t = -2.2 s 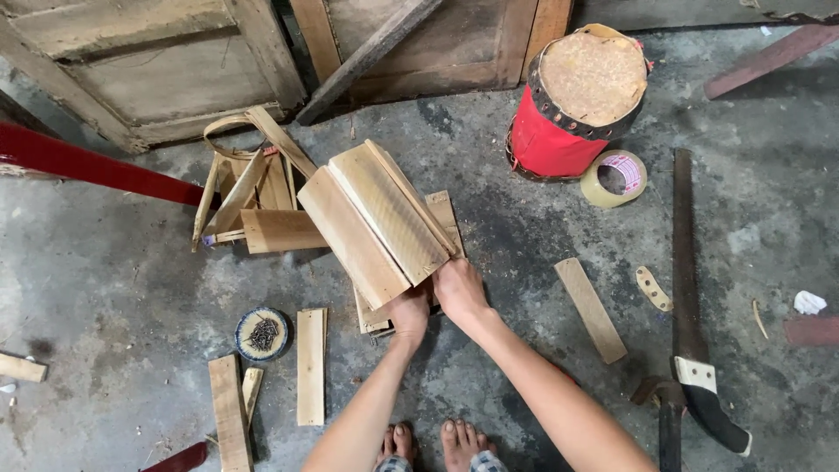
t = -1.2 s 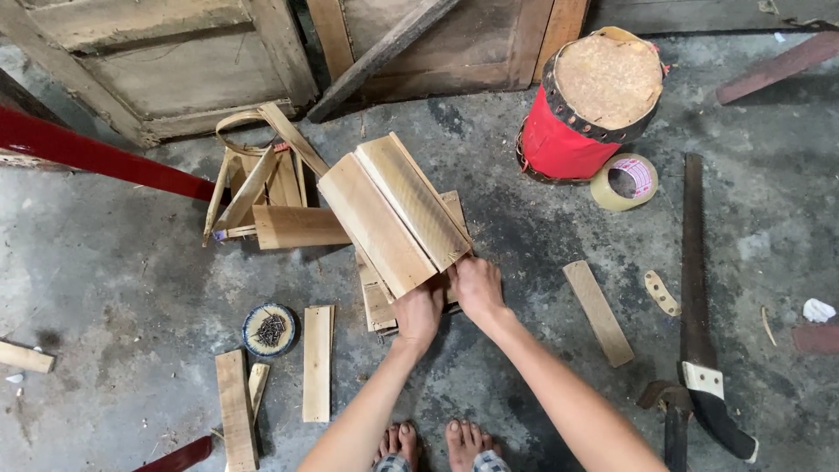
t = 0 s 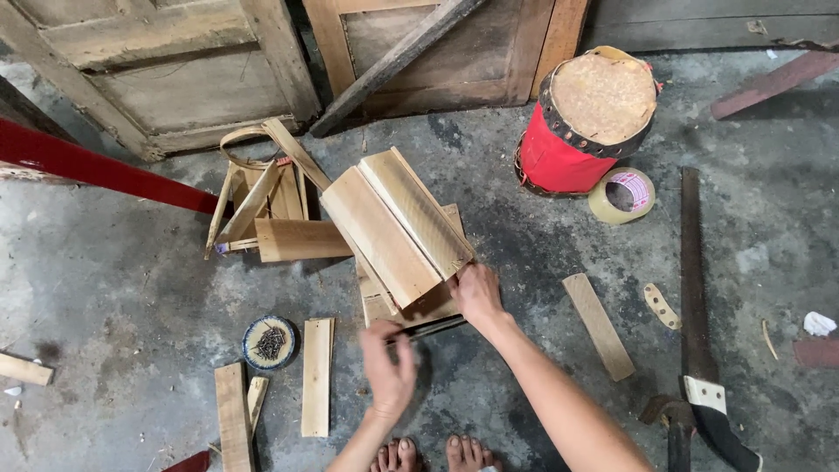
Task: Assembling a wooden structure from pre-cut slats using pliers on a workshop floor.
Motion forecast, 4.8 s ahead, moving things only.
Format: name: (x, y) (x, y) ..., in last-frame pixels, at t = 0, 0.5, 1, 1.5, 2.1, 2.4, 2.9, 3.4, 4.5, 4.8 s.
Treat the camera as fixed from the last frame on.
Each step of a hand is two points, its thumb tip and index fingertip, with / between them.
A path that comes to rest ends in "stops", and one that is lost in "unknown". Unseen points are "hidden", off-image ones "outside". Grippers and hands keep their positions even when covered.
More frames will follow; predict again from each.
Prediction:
curved wooden slat assembly: (397, 227) (400, 226) (401, 227) (402, 226) (410, 219) stops
left hand: (403, 339)/(400, 327) (361, 239)/(353, 240) (359, 250)/(375, 244) (357, 247)/(379, 244) (365, 225)/(382, 231) (366, 222)/(384, 229) (368, 220)/(382, 228) (368, 217)/(377, 228) (367, 218)/(380, 227) (366, 220)/(383, 224)
right hand: (457, 283)/(459, 271) (455, 280)/(462, 288) (456, 286)/(462, 292) (452, 289)/(454, 290) (443, 284)/(447, 293) (442, 283)/(448, 294) (442, 284)/(448, 289) (440, 292)/(436, 290) (445, 284)/(453, 277) (448, 278)/(451, 271)

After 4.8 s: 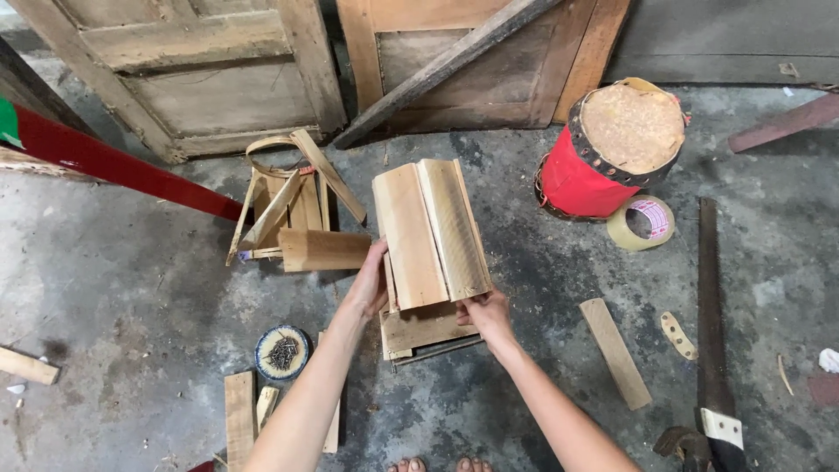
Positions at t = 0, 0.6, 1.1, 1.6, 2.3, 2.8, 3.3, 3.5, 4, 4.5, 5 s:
right hand: (462, 298)/(465, 291) (462, 298)/(456, 305) (468, 299)/(467, 292) (466, 297)/(464, 293) (457, 305)/(459, 306) (460, 302)/(464, 304) (464, 307)/(471, 291) (482, 323)/(477, 305) (457, 307)/(458, 307) (459, 299)/(459, 303) (454, 296)/(459, 307)

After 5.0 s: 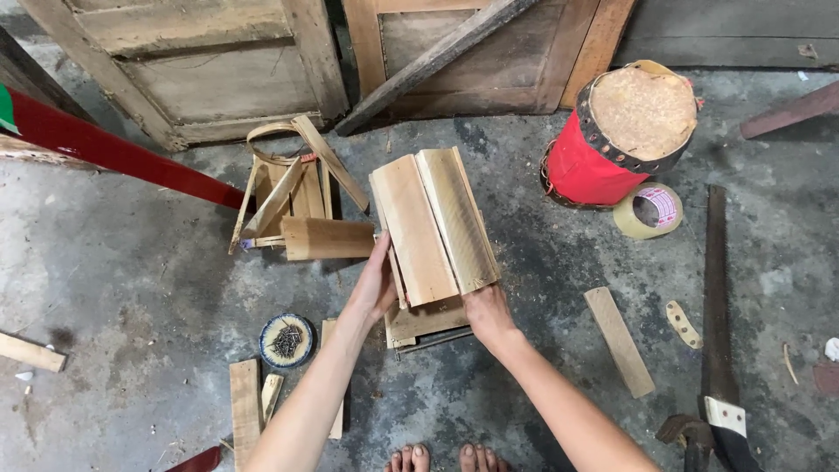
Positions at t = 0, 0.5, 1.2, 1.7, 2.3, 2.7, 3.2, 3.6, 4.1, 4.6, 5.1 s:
left hand: (384, 237)/(400, 236) (356, 257)/(378, 256) (465, 308)/(459, 312) (458, 293)/(459, 304) (459, 294)/(456, 296) (460, 296)/(456, 292) (425, 329)/(420, 321) (356, 253)/(353, 254) (460, 228)/(459, 222) (460, 229)/(459, 225) (459, 236)/(457, 231)
right hand: (455, 288)/(460, 300) (450, 289)/(455, 298) (458, 282)/(459, 299) (454, 277)/(457, 286) (454, 279)/(453, 285) (450, 277)/(451, 288) (464, 296)/(457, 279) (450, 291)/(457, 296) (451, 293)/(455, 291) (478, 297)/(510, 263) (469, 292)/(475, 280)

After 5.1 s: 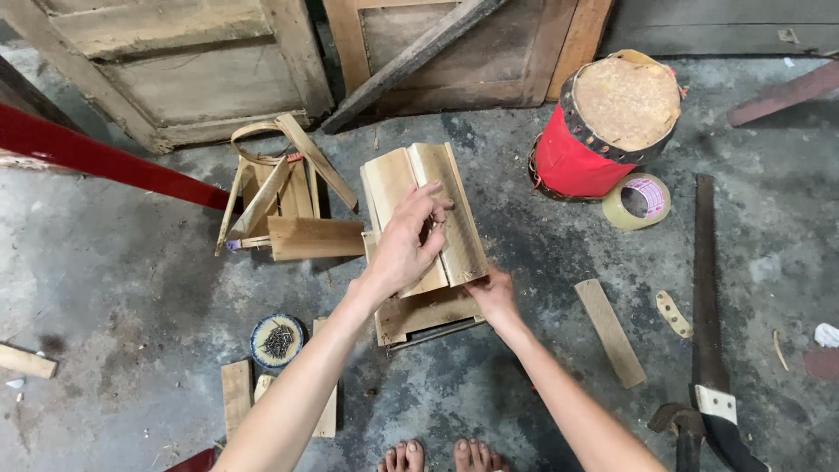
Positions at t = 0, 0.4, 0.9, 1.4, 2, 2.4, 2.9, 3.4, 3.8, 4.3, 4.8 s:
left hand: (443, 230)/(442, 225) (444, 230)/(444, 225) (445, 230)/(444, 224) (447, 231)/(444, 225) (439, 316)/(441, 303) (433, 292)/(441, 302) (429, 297)/(434, 309) (427, 297)/(434, 306) (439, 295)/(436, 295) (441, 294)/(435, 294) (444, 286)/(435, 293)
right hand: (460, 286)/(466, 274) (466, 311)/(463, 292) (465, 294)/(469, 302) (449, 280)/(458, 292) (457, 283)/(458, 282) (449, 285)/(457, 298) (446, 286)/(453, 299) (447, 282)/(456, 298) (447, 284)/(454, 295) (442, 285)/(457, 297) (448, 283)/(462, 300)

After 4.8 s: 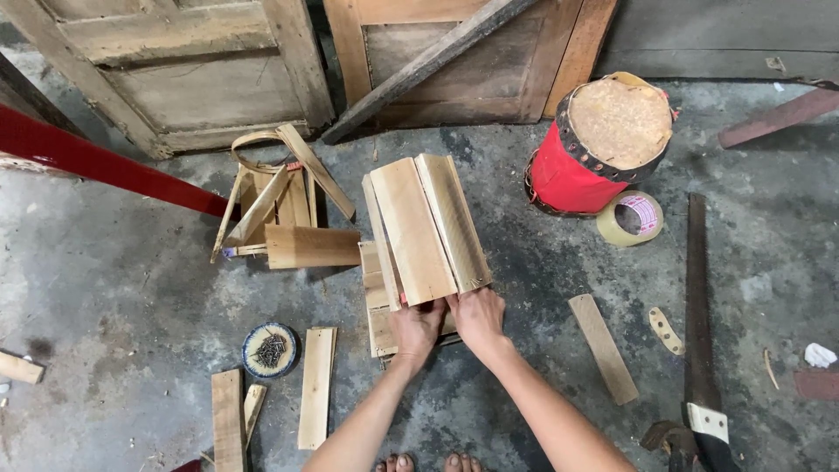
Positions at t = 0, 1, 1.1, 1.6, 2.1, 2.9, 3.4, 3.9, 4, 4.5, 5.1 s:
red-handled pliers: hidden (609, 417) (609, 417) (580, 412) (524, 378) (465, 335) (469, 336) (464, 340) (462, 335) stops
left hand: (444, 296)/(435, 302) (439, 306)/(432, 308) (441, 303)/(435, 308) (439, 301)/(431, 307) (441, 303)/(433, 308) (436, 312)/(431, 309) (436, 309)/(431, 311) (437, 307)/(428, 308) (435, 309)/(429, 310) (441, 305)/(429, 301) (443, 304)/(431, 305)
right hand: (448, 292)/(461, 309) (534, 367)/(537, 345) (553, 406)/(581, 378) (562, 435)/(576, 394) (511, 399)/(524, 350) (467, 342)/(478, 302) stops

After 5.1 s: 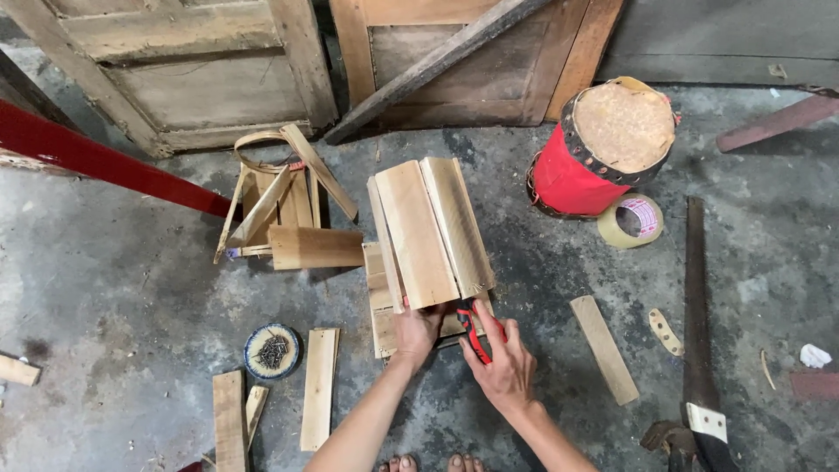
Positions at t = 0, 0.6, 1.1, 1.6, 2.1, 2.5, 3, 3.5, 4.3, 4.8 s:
red-handled pliers: (472, 328) (474, 328) (473, 325) (473, 324) (473, 327) (474, 326) (481, 330) (491, 362) hidden hidden
right hand: (467, 342)/(479, 302) (468, 343)/(477, 304) (470, 343)/(474, 304) (472, 339)/(474, 302) (463, 345)/(478, 304) (466, 343)/(478, 304) (472, 346)/(490, 308) (483, 368)/(494, 334) (442, 298)/(452, 299) (438, 301)/(450, 299)

